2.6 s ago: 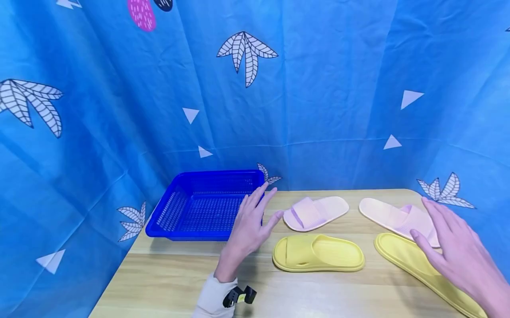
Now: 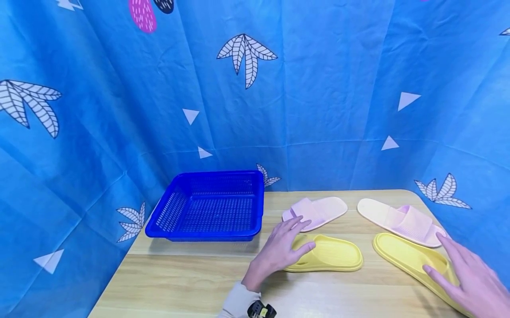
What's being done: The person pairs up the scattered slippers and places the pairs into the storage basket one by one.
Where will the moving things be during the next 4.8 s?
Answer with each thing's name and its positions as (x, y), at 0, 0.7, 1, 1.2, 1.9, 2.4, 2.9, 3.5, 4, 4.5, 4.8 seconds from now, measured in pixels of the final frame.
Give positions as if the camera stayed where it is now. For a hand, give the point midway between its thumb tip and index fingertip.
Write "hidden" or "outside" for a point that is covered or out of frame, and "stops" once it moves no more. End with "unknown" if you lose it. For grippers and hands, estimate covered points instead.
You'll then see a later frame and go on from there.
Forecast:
yellow slipper: (319, 254) (319, 254) (319, 254) (319, 254) (319, 253) (318, 253) (317, 248) (317, 241) (313, 233) (306, 228) (301, 224)
yellow slipper: (425, 269) (425, 269) (425, 269) (425, 269) (423, 268) (423, 267) (423, 263) (424, 256) (421, 245) (415, 237) (414, 232)
left hand: (310, 233) (313, 244) (313, 248) (313, 251) (310, 255) (310, 255) (307, 250) (307, 242) (302, 235) (293, 230) (287, 228)
right hand: (430, 247) (431, 255) (429, 257) (430, 261) (432, 269) (431, 272) (433, 267) (433, 259) (430, 249) (424, 242) (424, 237)

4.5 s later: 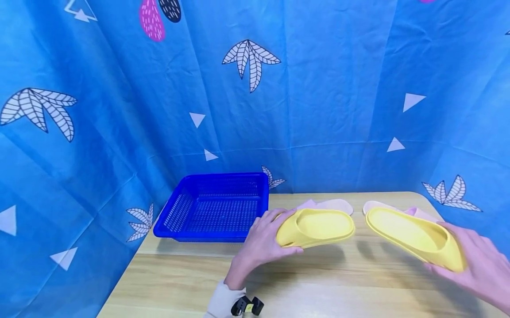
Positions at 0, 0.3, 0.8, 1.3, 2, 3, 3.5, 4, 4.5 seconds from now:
yellow slipper: (309, 229) (303, 225) (294, 223) (282, 219) (275, 218) (275, 219) (279, 220) (283, 223) (287, 225)
yellow slipper: (420, 239) (418, 234) (409, 229) (395, 224) (381, 217) (371, 222) (365, 226) (357, 230) (351, 231)
left hand: (296, 231) (291, 228) (280, 227) (269, 223) (263, 222) (263, 222) (267, 224) (270, 227) (272, 229)
right hand: (430, 244) (430, 240) (418, 233) (403, 227) (389, 223) (378, 227) (372, 231) (368, 235) (366, 235)

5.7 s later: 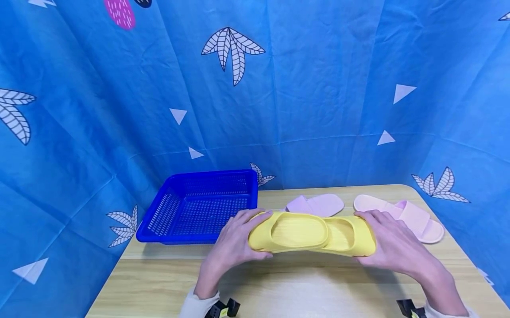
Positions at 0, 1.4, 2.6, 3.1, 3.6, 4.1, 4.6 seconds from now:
yellow slipper: (283, 232) (295, 238) (299, 239) stops
yellow slipper: (339, 235) (336, 242) (331, 243) (329, 244) (326, 244) (322, 243) (319, 242)
left hand: (269, 236) (282, 242) (285, 243) (287, 243) stops
right hand: (352, 238) (341, 243) (334, 244) (331, 244) (328, 244) (324, 243) (322, 242)

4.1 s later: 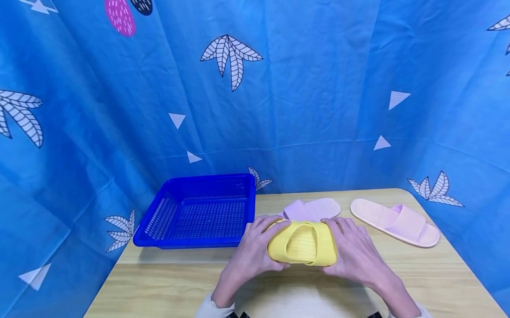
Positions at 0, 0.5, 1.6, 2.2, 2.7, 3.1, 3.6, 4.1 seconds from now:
yellow slipper: (298, 242) (297, 241) (292, 240) (287, 242) stops
yellow slipper: (319, 246) (316, 244) (311, 244) stops
left hand: (287, 247) (288, 246) (285, 245) (281, 246) (267, 238) (246, 231) (221, 227) (199, 227)
right hand: (321, 246) (319, 245) (309, 244) stops

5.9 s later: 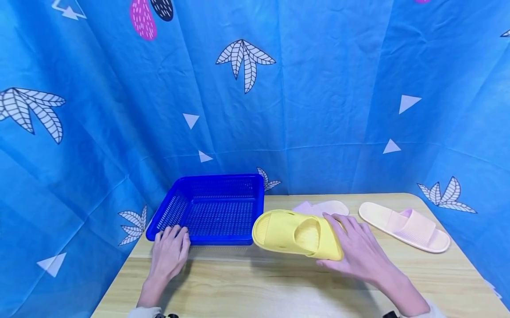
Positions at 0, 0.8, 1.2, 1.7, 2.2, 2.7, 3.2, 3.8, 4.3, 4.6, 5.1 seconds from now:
yellow slipper: (296, 232) (285, 217) (273, 204) (261, 198) (247, 197) (229, 195) (220, 198) (217, 207) (210, 213) (208, 216) (208, 220)
yellow slipper: (320, 239) (307, 223) (290, 210) (276, 203) (259, 201) (241, 196) (227, 199) (219, 207) (210, 212) (208, 215) (209, 219)
right hand: (318, 239) (308, 223) (293, 210) (281, 204) (268, 203) (248, 200) (236, 202) (225, 210) (218, 213) (216, 215) (219, 223)

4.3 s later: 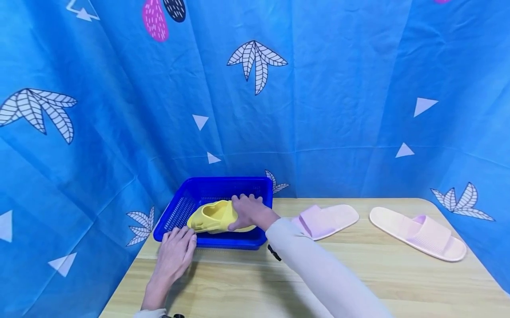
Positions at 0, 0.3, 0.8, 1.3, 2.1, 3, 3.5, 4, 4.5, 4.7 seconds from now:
yellow slipper: (229, 218) (227, 221) (227, 225) (230, 226) (254, 235) stops
left hand: (190, 236) (190, 237) (190, 237) (190, 237) (190, 238) (200, 232) (213, 225) (234, 218) (251, 217) (257, 217)
right hand: (227, 215) (224, 218) (227, 225) (225, 226) (231, 218) (255, 217) (272, 217) (289, 215) (308, 217) (315, 218)

